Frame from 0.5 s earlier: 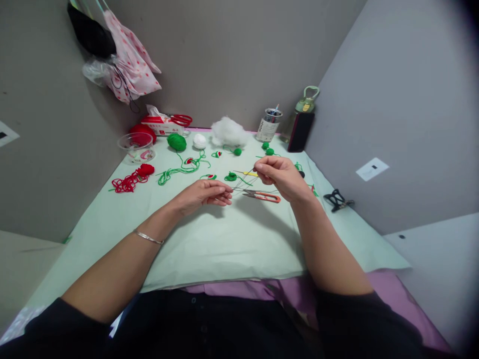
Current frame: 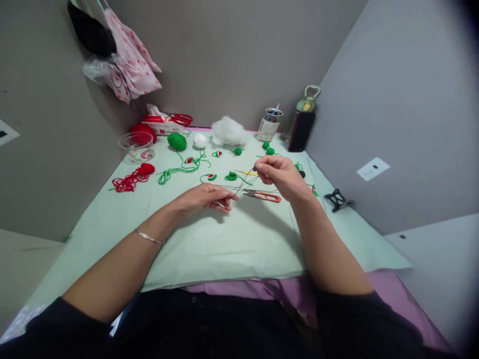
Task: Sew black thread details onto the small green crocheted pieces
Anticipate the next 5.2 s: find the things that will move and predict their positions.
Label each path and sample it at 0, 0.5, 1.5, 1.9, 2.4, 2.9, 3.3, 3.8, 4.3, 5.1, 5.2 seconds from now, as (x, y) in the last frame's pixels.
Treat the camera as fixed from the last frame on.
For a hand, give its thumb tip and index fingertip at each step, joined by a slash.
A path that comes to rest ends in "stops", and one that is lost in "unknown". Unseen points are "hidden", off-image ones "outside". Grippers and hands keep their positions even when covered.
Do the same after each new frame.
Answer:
length of black thread: (245, 178) (242, 178) (231, 186) (231, 187) (227, 185) (227, 189) (228, 189) (218, 169) (203, 160) (204, 150) (195, 148)
metal sewing needle: (222, 204) (220, 203) hidden hidden (225, 182) (227, 186) (228, 188) (233, 181) (243, 175) (259, 165) (262, 163)
left hand: (232, 193)/(236, 200) (229, 193)/(232, 200) (227, 181)/(233, 193) (228, 182)/(232, 194) (224, 181)/(224, 185) (226, 189)/(229, 190) (228, 189)/(226, 191) (190, 151)/(187, 154) (155, 142)/(155, 148) (134, 135)/(130, 138) (116, 136)/(113, 139)
right hand: (256, 165)/(256, 171) (257, 164)/(257, 170) (235, 185)/(236, 189) (236, 183)/(238, 187) (231, 186)/(232, 192) (231, 187)/(229, 194) (232, 186)/(231, 193) (237, 180)/(236, 188) (244, 177)/(246, 186) (261, 163)/(260, 172) (264, 161)/(264, 170)

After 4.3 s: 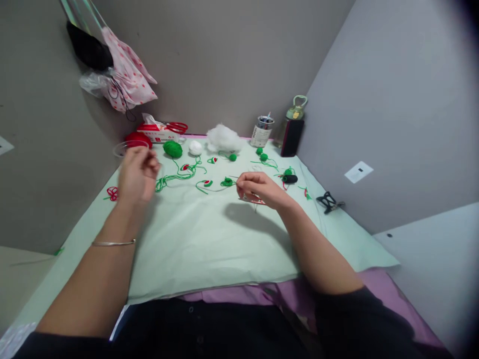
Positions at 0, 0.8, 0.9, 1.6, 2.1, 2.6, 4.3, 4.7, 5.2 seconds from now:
length of black thread: (198, 168) (199, 158) (191, 156) (169, 154) (203, 162) (190, 149) (199, 205) (207, 204) (207, 204)
metal sewing needle: (238, 181) (253, 171) (255, 169) (271, 166) hidden hidden hidden hidden (220, 191)
left hand: (151, 151)/(151, 157) (130, 144)/(127, 148) (112, 145)/(110, 148) (66, 151)/(65, 150) (120, 150)/(116, 151) (96, 154)/(90, 155) (178, 168)/(175, 171) (207, 185)/(209, 183) (213, 181)/(213, 183)
right hand: (239, 183)/(240, 191) (254, 169)/(254, 177) (257, 168)/(258, 175) (272, 166)/(274, 172) (278, 157)/(282, 160) (289, 149)/(294, 155) (258, 161)/(259, 153) (229, 183)/(231, 183) (223, 190)/(220, 194)

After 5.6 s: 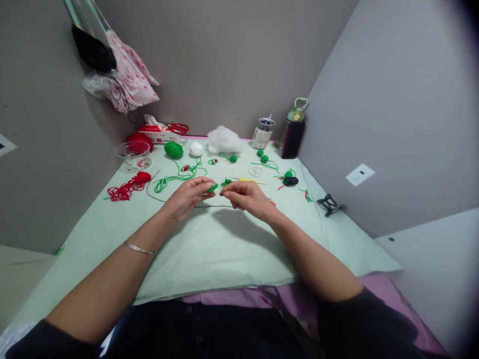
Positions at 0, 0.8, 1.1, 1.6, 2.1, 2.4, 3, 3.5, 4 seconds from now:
length of black thread: (207, 206) (207, 206) (206, 206) (207, 207) (208, 206) (210, 205) (242, 183) (224, 197) (251, 175)
metal sewing needle: (219, 193) (222, 193) (223, 191) (223, 191) (254, 180) (271, 175) (301, 165) hidden hidden
left hand: (214, 183)/(214, 185) (217, 188)/(218, 188) (218, 188)/(219, 189) (219, 189)/(220, 190) (221, 190)/(220, 190) (223, 194)/(221, 196) (215, 192)/(210, 195) (221, 190)/(219, 193) (219, 192)/(214, 195)
right hand: (224, 193)/(220, 197) (225, 194)/(221, 197) (224, 193)/(224, 197) (226, 193)/(223, 195) (225, 195)/(223, 190) (223, 193)/(220, 191) (312, 148)/(313, 161) (229, 182)/(223, 188) (294, 146)/(293, 157)

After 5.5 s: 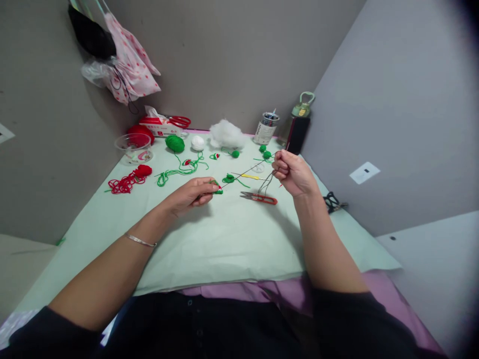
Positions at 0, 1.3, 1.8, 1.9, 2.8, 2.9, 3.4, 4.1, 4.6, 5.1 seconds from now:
small crocheted watermelon slice: (219, 190) (219, 192) (217, 188) (219, 187) (221, 187) (221, 187) (219, 185) (218, 183) stops
length of black thread: (251, 170) (253, 170) (251, 192) (238, 194) (239, 207) (239, 207) (239, 209) (241, 208) (238, 205) (235, 203)
metal sewing needle: hidden (297, 147) (270, 151) (256, 162) (225, 189) (224, 189) (225, 187) (225, 182) (224, 187) (235, 174)
left hand: (221, 188)/(213, 194) (221, 189)/(214, 195) (220, 186)/(216, 189) (220, 186)/(217, 187) (222, 187)/(217, 188) (222, 188)/(218, 188) (223, 189)/(221, 188) (220, 185)/(222, 182) stops
right hand: (278, 150)/(279, 158) (288, 144)/(289, 153) (273, 153)/(268, 157) (260, 160)/(254, 166) (226, 189)/(228, 195) (227, 191)/(229, 196) (225, 187)/(229, 190) (226, 182)/(232, 185) (224, 190)/(227, 197) (243, 171)/(241, 178)

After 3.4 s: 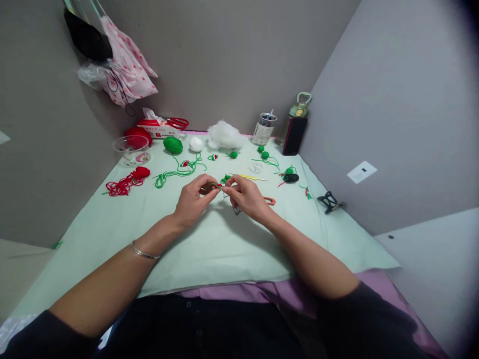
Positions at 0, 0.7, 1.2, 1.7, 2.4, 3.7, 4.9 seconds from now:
length of black thread: (237, 209) (238, 209) (236, 206) (233, 203) (214, 215) hidden (234, 205)
metal sewing needle: (222, 187) (222, 183) (221, 188) (233, 174) hidden hidden hidden
left hand: (221, 190)/(219, 189) (217, 186)/(219, 183) (217, 183)/(216, 180) (222, 184)/(219, 182) (224, 185)/(220, 185) (220, 184)/(218, 185) (210, 176)/(206, 181)
right hand: (223, 188)/(227, 191) (223, 183)/(230, 186) (221, 191)/(225, 198) (240, 172)/(238, 179) (297, 144)/(298, 158) unknown

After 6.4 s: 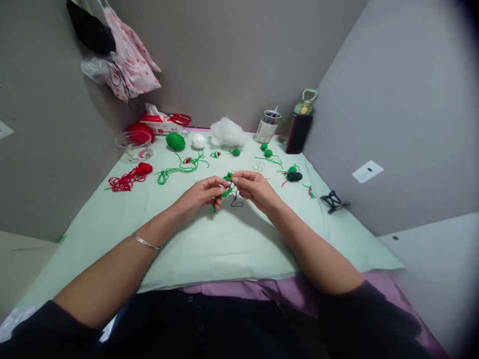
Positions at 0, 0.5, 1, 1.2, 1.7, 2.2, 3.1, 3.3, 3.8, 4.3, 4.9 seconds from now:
left hand: (229, 190)/(228, 188) (224, 188)/(222, 190) (225, 184)/(224, 185) (229, 187)/(224, 185) (230, 191)/(225, 186) (227, 185)/(223, 187) (217, 181)/(217, 182) (215, 177)/(213, 178) (225, 185)/(222, 195) (228, 187)/(224, 183) (223, 183)/(223, 179)
right hand: (231, 179)/(233, 182) (230, 180)/(233, 183) (232, 179)/(234, 183) (231, 179)/(234, 184) (229, 181)/(231, 184) (227, 183)/(230, 184) (230, 183)/(230, 183) (228, 185)/(228, 185) (230, 181)/(230, 182) (229, 181)/(227, 181) (245, 168)/(241, 165)

